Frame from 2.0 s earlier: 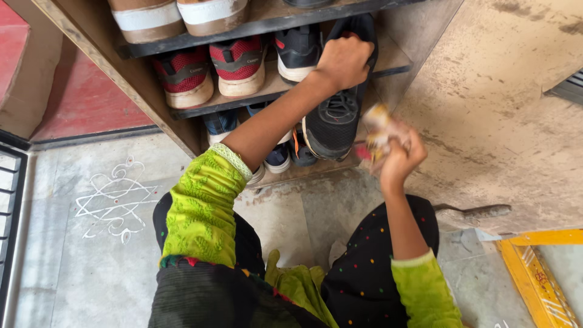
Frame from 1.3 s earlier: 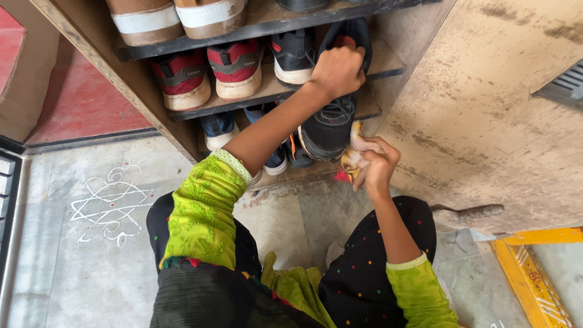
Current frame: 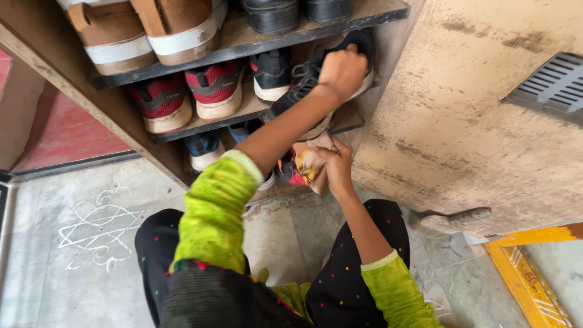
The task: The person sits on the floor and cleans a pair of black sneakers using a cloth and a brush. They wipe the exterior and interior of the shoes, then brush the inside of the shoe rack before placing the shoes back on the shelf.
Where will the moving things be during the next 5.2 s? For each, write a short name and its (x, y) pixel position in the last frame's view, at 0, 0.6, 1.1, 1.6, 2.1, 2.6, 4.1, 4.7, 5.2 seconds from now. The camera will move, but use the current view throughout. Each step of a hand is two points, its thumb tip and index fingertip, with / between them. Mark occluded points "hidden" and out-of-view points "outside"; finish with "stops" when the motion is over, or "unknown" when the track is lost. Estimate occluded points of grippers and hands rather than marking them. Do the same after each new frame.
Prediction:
black sneaker with red stripe: (319, 84) (325, 99) (329, 100) (325, 101) (332, 106) (360, 119) (311, 98) (307, 98) (304, 106)
pink and yellow cloth: (310, 162) (385, 66) (346, 111) (371, 67) (355, 134) (357, 170) (363, 129) (334, 137) (346, 143)
left hand: (356, 71)/(354, 69) (340, 94)/(343, 66) (338, 86)/(332, 78) (339, 90)/(341, 67) (337, 93)/(330, 85) (369, 116)/(369, 104) (322, 122)/(321, 97) (308, 127)/(310, 117) (313, 133)/(311, 126)
right hand: (319, 151)/(315, 140) (380, 85)/(391, 60) (339, 124)/(336, 114) (371, 87)/(378, 67) (361, 131)/(364, 121) (386, 148)/(376, 138) (369, 136)/(383, 121) (325, 152)/(320, 141) (346, 156)/(350, 148)

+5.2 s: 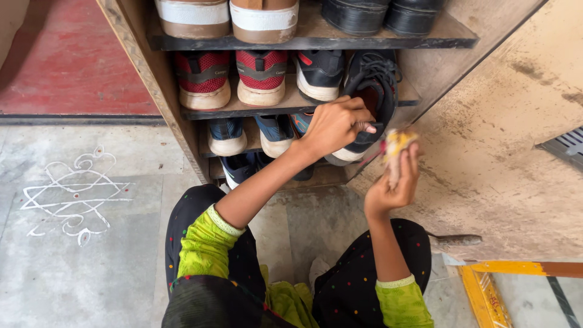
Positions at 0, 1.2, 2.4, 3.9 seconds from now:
black sneaker with red stripe: (367, 100) (371, 89) (372, 96) (367, 104)
pink and yellow cloth: (397, 146) (370, 134) (348, 158) (350, 175)
left hand: (371, 130)/(369, 123) (357, 120)/(361, 113) (351, 121)/(349, 115) (384, 121)/(359, 122)
right hand: (393, 158)/(402, 151) (337, 153)/(344, 138) (348, 174)/(339, 168) (359, 158)/(364, 132)

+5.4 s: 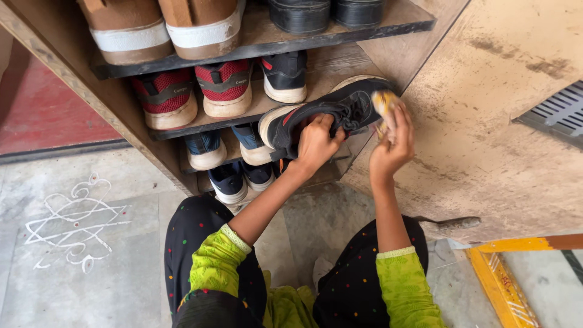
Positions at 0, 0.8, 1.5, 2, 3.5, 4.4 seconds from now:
pink and yellow cloth: (384, 109) (397, 101) (394, 107) (389, 106) (356, 126) (348, 147)
left hand: (341, 128)/(332, 122) (342, 135)/(336, 128) (343, 134)/(338, 127) (342, 125)/(337, 124) (335, 104)/(335, 111) (341, 107)/(340, 120)
right hand: (389, 124)/(393, 107) (396, 115)/(395, 100) (382, 120)/(375, 115) (377, 125)/(366, 106) (356, 140)/(352, 124) (354, 146)/(352, 140)

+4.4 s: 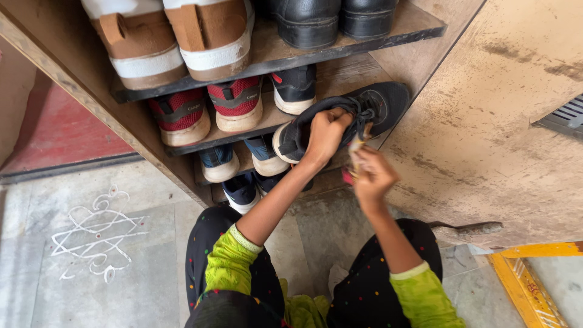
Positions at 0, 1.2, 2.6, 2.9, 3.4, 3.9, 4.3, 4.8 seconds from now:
black sneaker with red stripe: (344, 118) (352, 113) (366, 98) (365, 99) (370, 108) (355, 90) (346, 87) (346, 86)
pink and yellow cloth: (357, 155) (392, 131) (328, 199) (337, 189) (356, 177) (354, 154) (348, 145) (348, 141)
left hand: (349, 115)/(348, 128) (359, 125)/(349, 131) (357, 101)/(352, 99) (366, 86)/(359, 87) (353, 80)/(343, 62) (324, 104)/(268, 83) (319, 102)/(275, 84) (318, 106)/(280, 86)
right hand: (363, 153)/(361, 147) (405, 130)/(396, 122) (325, 194)/(339, 176) (327, 171)/(372, 149) (352, 148)/(396, 115) (345, 123)/(380, 91) (336, 108)/(365, 84) (339, 100)/(368, 77)

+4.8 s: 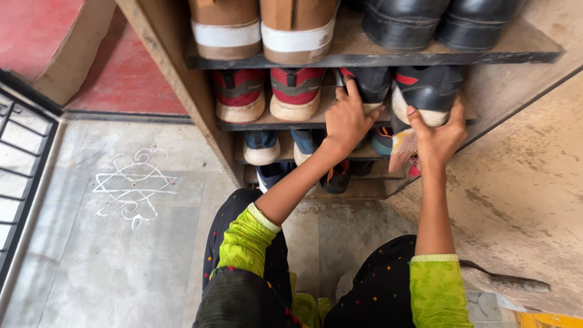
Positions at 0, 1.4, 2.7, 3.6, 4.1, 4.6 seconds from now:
pink and yellow cloth: (404, 152) (347, 146) (303, 149) (307, 148) (389, 133) (398, 143)
red mesh sneaker: (240, 95) (240, 95) (244, 91) (254, 90) (253, 98) (253, 98)
left hand: (380, 109)/(346, 80) (322, 120)/(277, 92) (273, 112)/(218, 87) (276, 104)/(233, 85) (346, 123)/(330, 99) (389, 121)/(346, 84)
right hand: (408, 108)/(446, 90) (343, 106)/(387, 90) (290, 111)/(334, 81) (289, 110)/(332, 82) (422, 102)/(438, 97) (400, 100)/(435, 102)

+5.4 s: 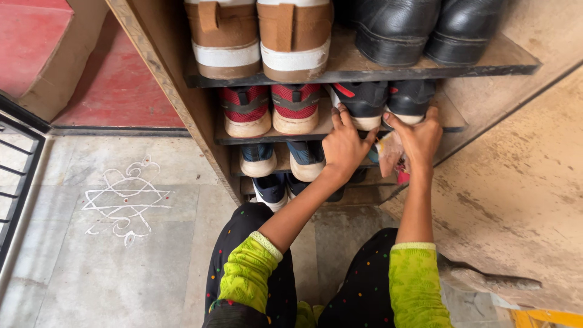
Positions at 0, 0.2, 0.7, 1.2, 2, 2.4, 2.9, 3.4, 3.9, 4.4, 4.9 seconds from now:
pink and yellow cloth: (393, 156) (389, 155) (347, 159) (342, 148) (303, 164) (329, 204) (341, 201) (327, 198) (312, 196) (312, 192) (301, 185)
blue sneaker with white sole: (258, 159) (258, 159) (258, 159) (258, 159) (258, 159) (259, 166) (258, 154) (259, 154) (265, 155) (270, 156) (272, 158)
blue sneaker with white sole: (307, 160) (307, 160) (307, 160) (307, 160) (307, 160) (307, 160) (307, 160) (305, 160) (300, 157) (301, 155) (294, 153)
left hand: (377, 129)/(336, 105) (374, 130)/(338, 105) (263, 126)/(225, 116) (269, 130)/(229, 111) (269, 131)/(236, 116) (265, 142)/(259, 150) (293, 166)/(284, 167) (291, 164)/(272, 150) (271, 142)/(260, 139) (268, 146)/(267, 142) (285, 162)/(263, 146)
right hand: (385, 114)/(414, 112) (386, 115)/(416, 112) (357, 126)/(381, 115) (347, 111)/(396, 95) (308, 129)/(317, 118) (322, 175)/(326, 169) (336, 170)/(342, 169) (319, 170)/(330, 154) (297, 168)/(323, 143) (300, 167)/(326, 146) (294, 160)/(312, 132)

